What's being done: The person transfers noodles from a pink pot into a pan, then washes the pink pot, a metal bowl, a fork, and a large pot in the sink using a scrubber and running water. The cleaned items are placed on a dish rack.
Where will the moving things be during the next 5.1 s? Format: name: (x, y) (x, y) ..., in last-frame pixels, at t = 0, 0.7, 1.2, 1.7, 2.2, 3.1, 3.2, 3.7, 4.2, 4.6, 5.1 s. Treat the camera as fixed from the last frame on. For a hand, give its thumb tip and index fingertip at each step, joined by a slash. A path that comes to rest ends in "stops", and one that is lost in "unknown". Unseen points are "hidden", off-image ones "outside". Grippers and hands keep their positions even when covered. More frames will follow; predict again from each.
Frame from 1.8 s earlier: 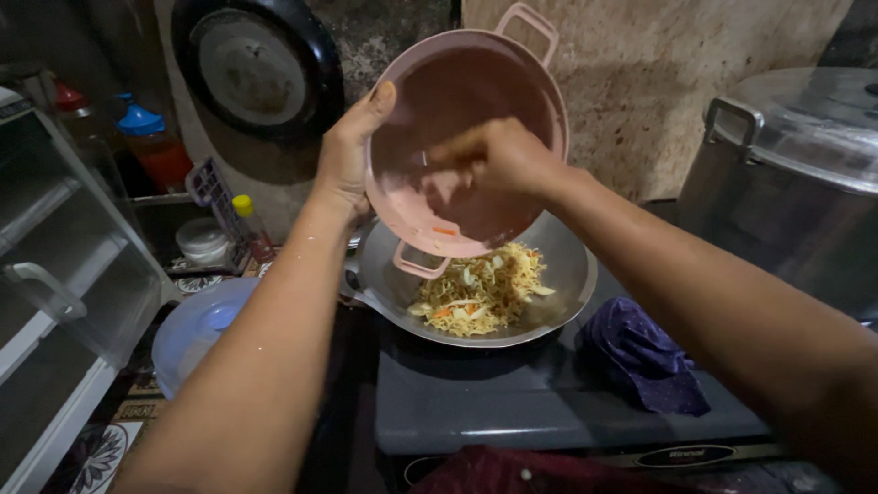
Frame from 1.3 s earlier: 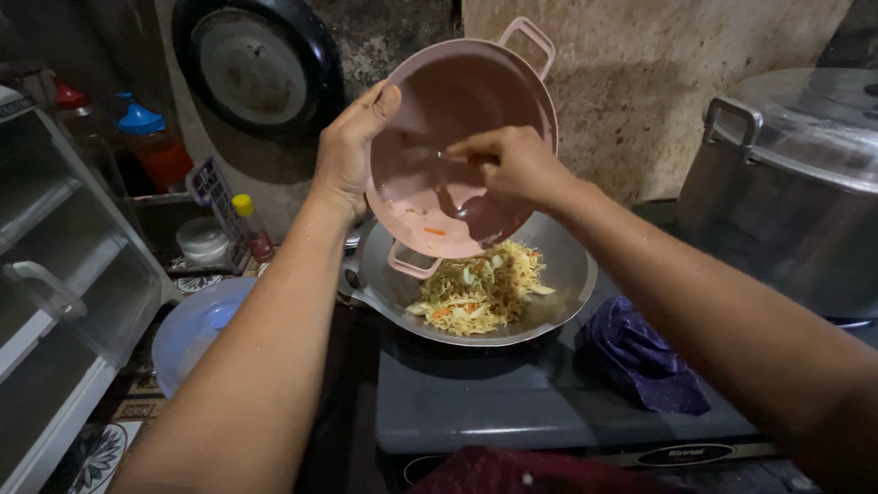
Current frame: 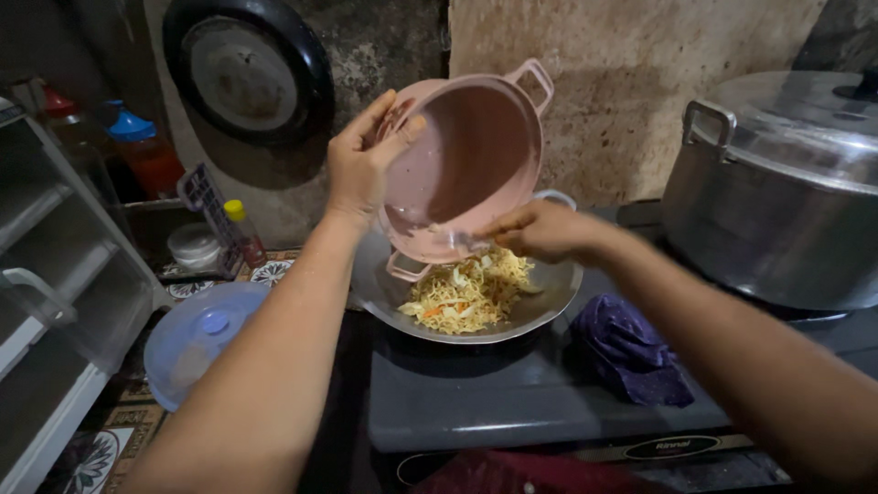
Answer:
pink two-handled pot: (460, 165) (469, 157) (507, 151) (500, 158) (477, 143) (479, 160) (488, 165) (509, 175) (496, 185) (500, 213) outside
metal fork: (464, 239) (541, 202) (494, 218) (489, 204) (474, 130) (529, 243) (507, 235) (540, 218) (526, 253) hidden hidden
left hand: (416, 126)/(393, 93) (427, 118)/(402, 88) (453, 114)/(434, 89) (439, 127)/(425, 110) (395, 116)/(417, 108) (432, 131)/(410, 114) (441, 137)/(417, 120) (487, 163)/(452, 117) (476, 175)/(435, 135) (434, 200)/(448, 207) outside
right hand: (501, 239)/(479, 233) (569, 230)/(542, 216) (537, 224)/(517, 218) (540, 220)/(518, 215) (504, 160)/(478, 135) (568, 265)/(529, 241) (567, 259)/(528, 235) (572, 258)/(542, 228) (567, 269)/(540, 248) (571, 215)/(570, 159) unknown

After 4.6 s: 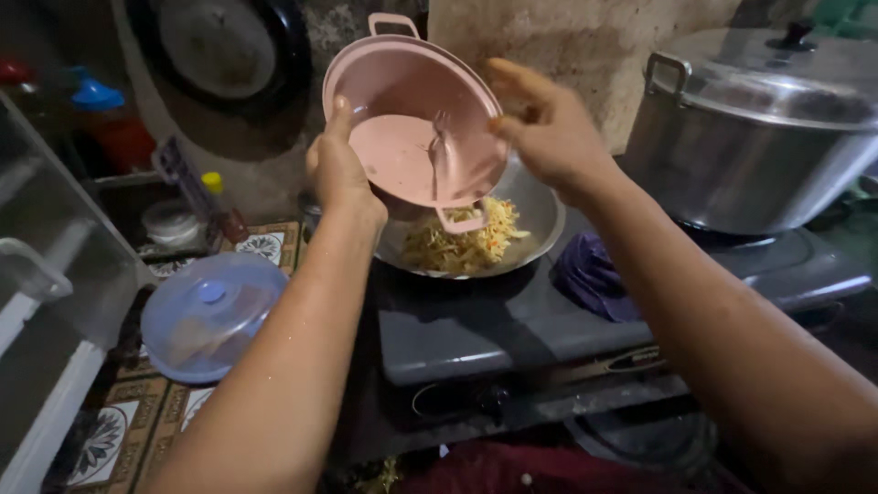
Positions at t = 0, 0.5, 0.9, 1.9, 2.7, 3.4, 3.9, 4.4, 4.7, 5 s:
pink two-handled pot: (414, 123) outside outside hidden outside outside stops
left hand: (343, 104)/(357, 114) outside outside unknown
right hand: (497, 128)/(496, 65) outside unknown

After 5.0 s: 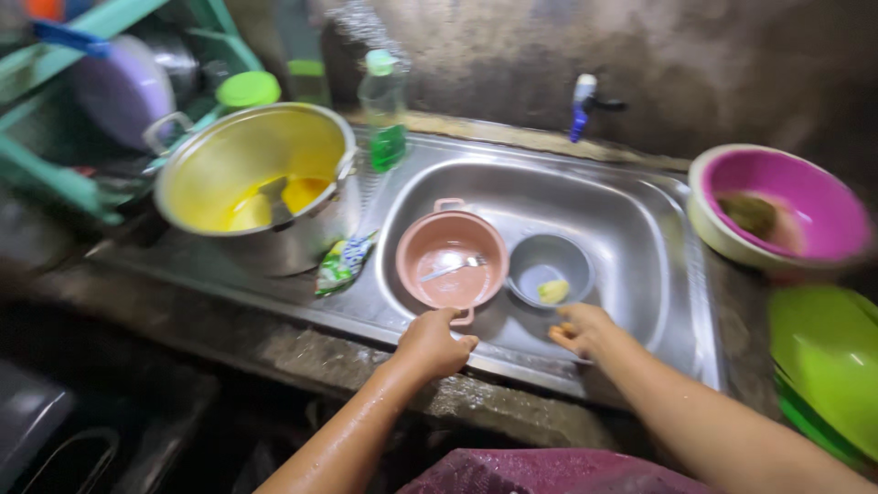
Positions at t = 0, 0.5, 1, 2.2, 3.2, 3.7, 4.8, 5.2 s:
gray bowl: (550, 272) (570, 271) (595, 247) outside outside (870, 489) (671, 364) (819, 409)
pale yellow vegetable scrap: (553, 291) (553, 291) (553, 291) outside hidden hidden hidden hidden
left hand: (474, 340)/(458, 310) (480, 318)/(455, 311) (552, 293)/(545, 260) outside outside/(834, 459) (769, 463)/(746, 431) (606, 365)/(600, 342) (724, 386)/(709, 369)
right hand: (559, 307)/(562, 315) (582, 297)/(578, 296) (617, 285)/(627, 259) outside outside (867, 441)/(850, 436) (851, 397)/(827, 383) outside

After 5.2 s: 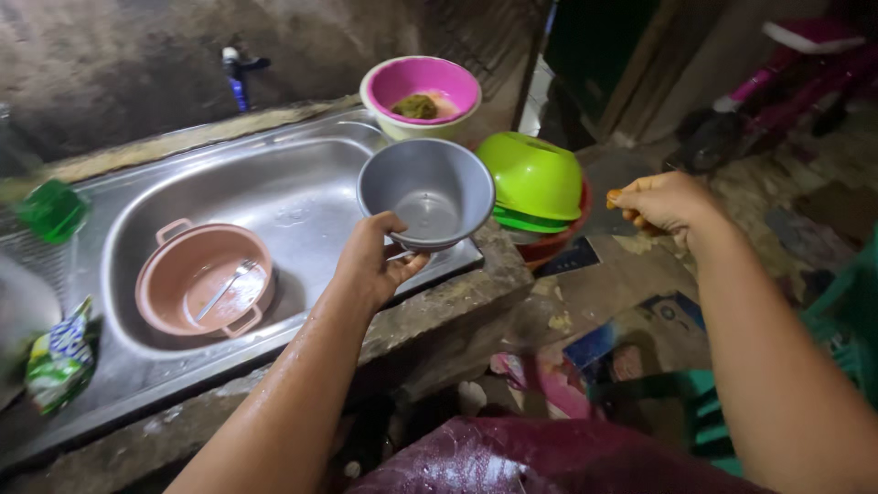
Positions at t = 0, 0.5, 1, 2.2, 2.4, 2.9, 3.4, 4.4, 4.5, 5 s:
pink two-handled pot: (204, 280) (204, 280) (204, 280) (204, 280) (204, 280) (204, 280) (218, 270) (285, 201) (291, 194) (280, 183)
gray bowl: (425, 192) (443, 166) (403, 137) (330, 256) (326, 260) (347, 254) (330, 266) (288, 190) stops
black tap handle: (254, 65) (254, 65) (254, 65) (254, 65) (254, 65) (254, 65) (254, 65) (254, 65) (254, 65) (259, 100)
left hand: (401, 224)/(399, 223) (421, 187)/(417, 195) (387, 159)/(383, 171) (330, 280)/(329, 275) (328, 293)/(330, 291) (326, 286)/(327, 287) (262, 307)/(261, 323) (292, 266)/(291, 262) (288, 261)/(290, 262) (283, 153)/(288, 147)
right hand: (610, 198)/(614, 208) (634, 188)/(630, 180) (602, 165)/(594, 164) (421, 177)/(420, 183) (411, 182)/(409, 188) (389, 192)/(392, 197) (373, 234)/(379, 227) (331, 185)/(341, 174) (330, 153)/(329, 137) (274, 106)/(281, 107)

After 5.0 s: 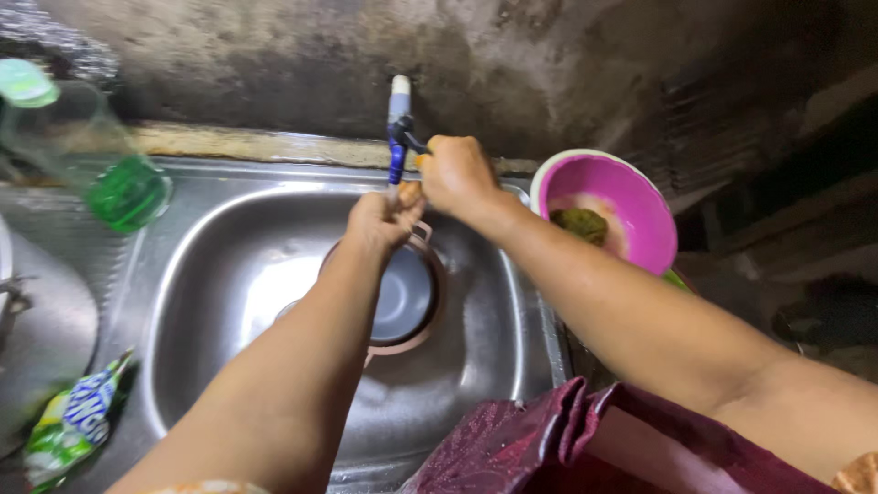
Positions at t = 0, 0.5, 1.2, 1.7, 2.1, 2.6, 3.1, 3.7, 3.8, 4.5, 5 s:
metal fork: (280, 348) (280, 348) (280, 348) (280, 348) (280, 348) (280, 348) (384, 293) (382, 306) (380, 310) (385, 313) (383, 316)
gray bowl: (398, 294) (386, 293) (411, 234) (389, 247) (381, 235) (289, 268) (256, 307) (281, 271) stops
black tap handle: (414, 143) (437, 149) (436, 145) (417, 142) (433, 135) stops
metal spoon: hidden hidden hidden hidden hidden hidden hidden hidden hidden (338, 311) (299, 340)
left hand: (402, 186)/(410, 180) (367, 301)/(343, 294) (386, 266)/(391, 265) (367, 262)/(357, 253) (380, 275)/(368, 213) (290, 300)/(246, 296) (249, 343)/(236, 345) (325, 355)/(326, 338) (329, 354)/(328, 338) (328, 321)/(331, 314) (293, 358)/(297, 358)
right hand: (429, 158)/(436, 159) (393, 209)/(382, 199) (431, 158)/(460, 130) (430, 163)/(405, 120) (447, 143)/(460, 128) (430, 312)/(429, 290) (409, 326)/(405, 289) (414, 341)/(404, 312) (415, 340)/(403, 315) (432, 335)/(419, 322) (426, 332)/(416, 321)

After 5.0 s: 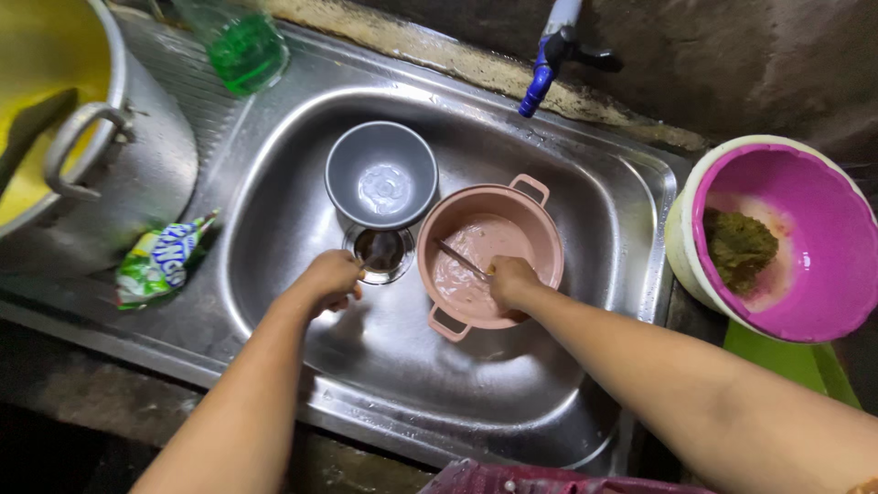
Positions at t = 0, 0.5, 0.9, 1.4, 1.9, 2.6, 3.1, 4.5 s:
metal fork: (462, 259) outside hidden hidden hidden hidden hidden outside
metal spoon: (375, 257) (452, 211) (498, 236) (489, 215) (503, 207) (503, 222) (449, 245) (467, 212)
olive green scrubber: (739, 248) (739, 248) (729, 234) (719, 219) (535, 190) (526, 181) (490, 253) (525, 400)
left hand: (365, 272)/(369, 273) (446, 235)/(460, 240) (505, 255)/(500, 272) (481, 243)/(487, 242) (516, 246)/(522, 261) (489, 265)/(503, 276) (454, 278)/(461, 291) (464, 225)/(477, 234)
right hand: (499, 287)/(491, 273) (478, 224)/(473, 219) (689, 206)/(687, 190) (711, 200)/(715, 190) (538, 168)/(525, 137) (543, 166)/(526, 132) (484, 233)/(448, 203) (439, 309)/(429, 297)

